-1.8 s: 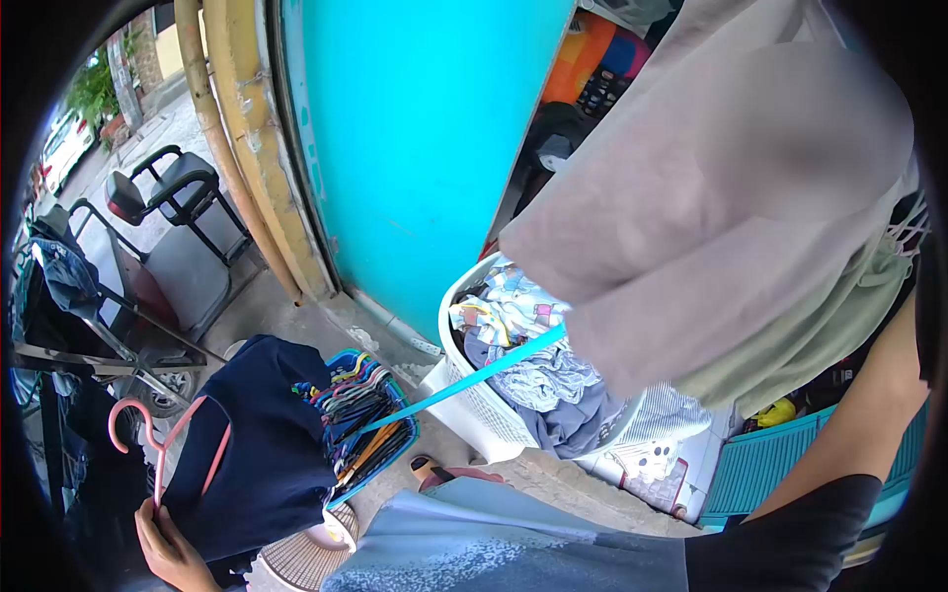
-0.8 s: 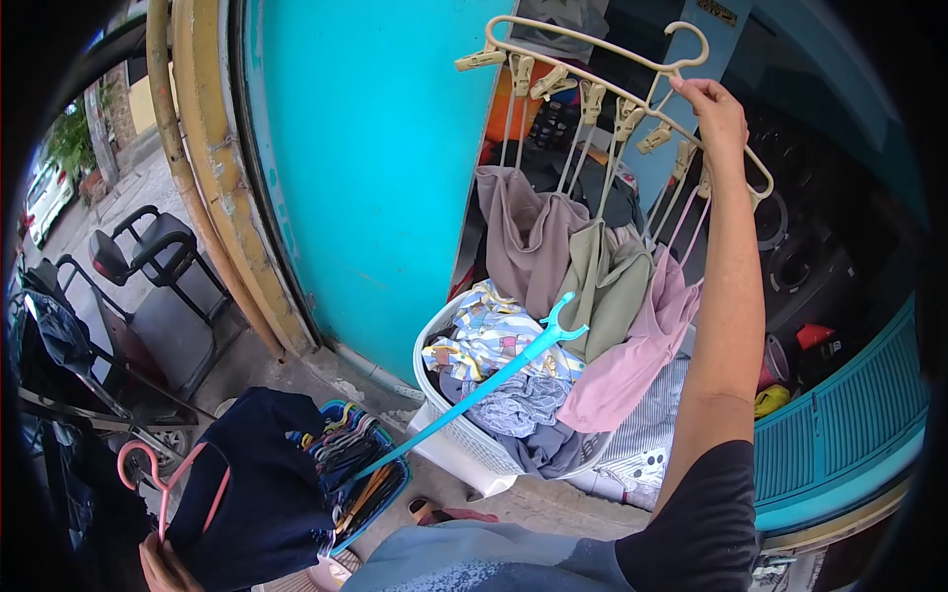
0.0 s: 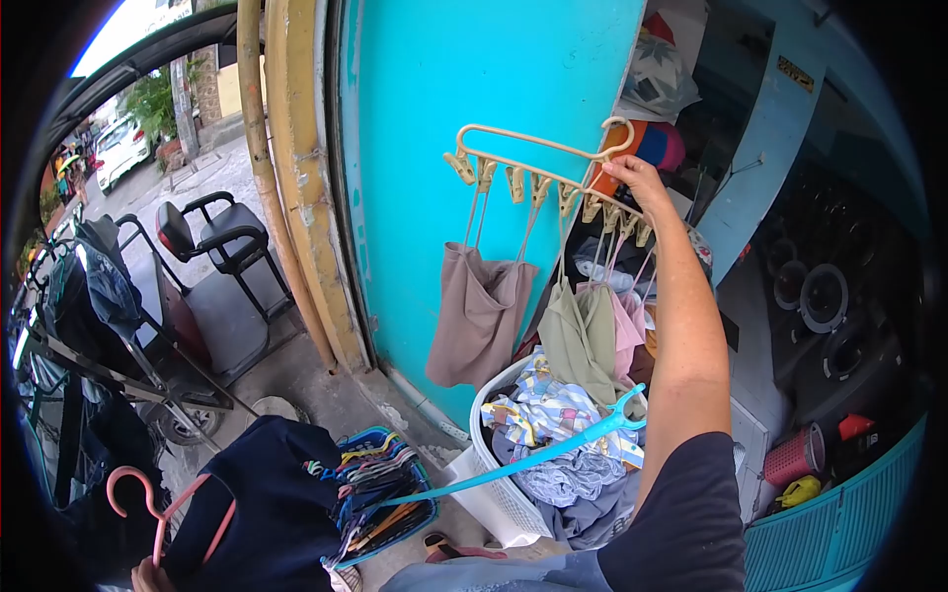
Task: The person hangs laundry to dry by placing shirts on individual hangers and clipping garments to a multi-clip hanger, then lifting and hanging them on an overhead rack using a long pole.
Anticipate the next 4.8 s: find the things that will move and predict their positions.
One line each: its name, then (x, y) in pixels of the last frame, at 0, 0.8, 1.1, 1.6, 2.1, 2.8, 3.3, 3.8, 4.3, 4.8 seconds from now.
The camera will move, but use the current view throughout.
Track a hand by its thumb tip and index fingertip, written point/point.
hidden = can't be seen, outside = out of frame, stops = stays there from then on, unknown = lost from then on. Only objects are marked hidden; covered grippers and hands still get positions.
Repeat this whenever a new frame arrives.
navy T-shirt on pink hanger: (255, 506) (232, 468) (216, 476) (138, 543) outside hidden hidden hidden hidden hidden
long turquoise forked pole: (511, 468) (511, 468) (491, 453) (473, 483) hidden outside outside outside hidden hidden
left hand: (157, 567)/(142, 554) (129, 467)/(123, 464) (115, 469)/(108, 466) unknown
right hand: (604, 162)/(606, 164) (560, 458)/(582, 441) (504, 450)/(511, 436) outside unknown

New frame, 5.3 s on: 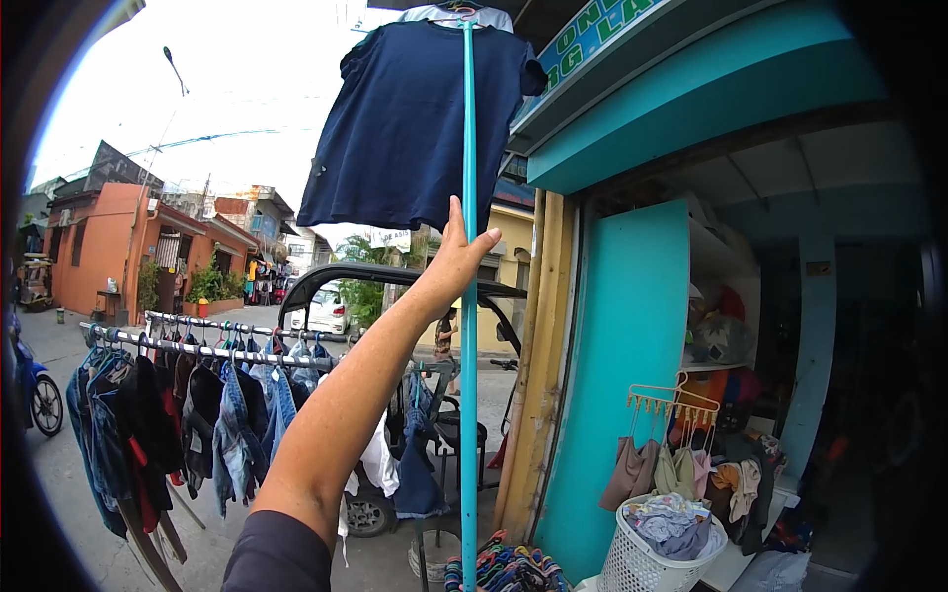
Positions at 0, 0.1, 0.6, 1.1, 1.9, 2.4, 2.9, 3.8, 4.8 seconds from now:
navy T-shirt on pink hanger: (422, 130) (418, 99) (422, 41) (437, 33) (415, 54) stops
long turquoise forked pole: (470, 303) (476, 284) (471, 126) (446, 68) (442, 99) (497, 425) (592, 537) (686, 544) (678, 542)
left hand: (492, 236)/(450, 201) (476, 263)/(450, 214) (282, 428)/(287, 403) (224, 465)/(229, 456) (238, 492)/(244, 485) (365, 576)/(374, 569) (618, 572)/(619, 555) (687, 581)/(690, 579) (682, 573)/(683, 571)
right hand: (465, 582)/(473, 570) (462, 548)/(472, 534) (494, 257)/(511, 237) (471, 135)/(490, 124) (462, 172)/(480, 160) (464, 512)/(475, 505) outside outside outside

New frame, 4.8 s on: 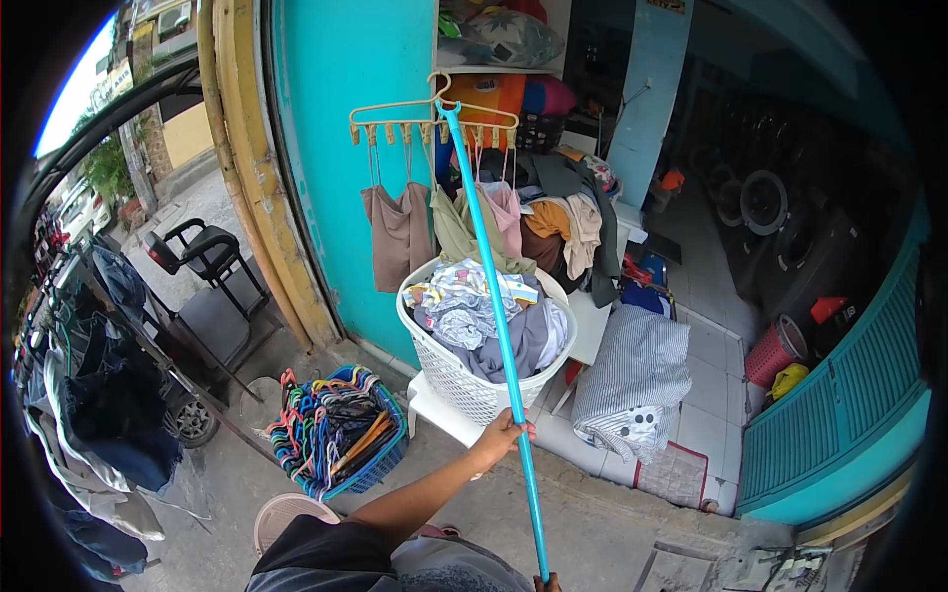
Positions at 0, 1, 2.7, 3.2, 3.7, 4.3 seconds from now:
beige clip hanger with three camisoles: (437, 195) (442, 193) (459, 27) hidden hidden hidden
long turquoise forked pole: (504, 340) (501, 335) (567, 256) hidden hidden hidden
left hand: (525, 425)/(527, 413) (523, 421)/(525, 411) (624, 500)/(629, 460) unknown
right hand: (534, 577)/(539, 578) (527, 576)/(540, 569) (564, 587)/(577, 570) unknown

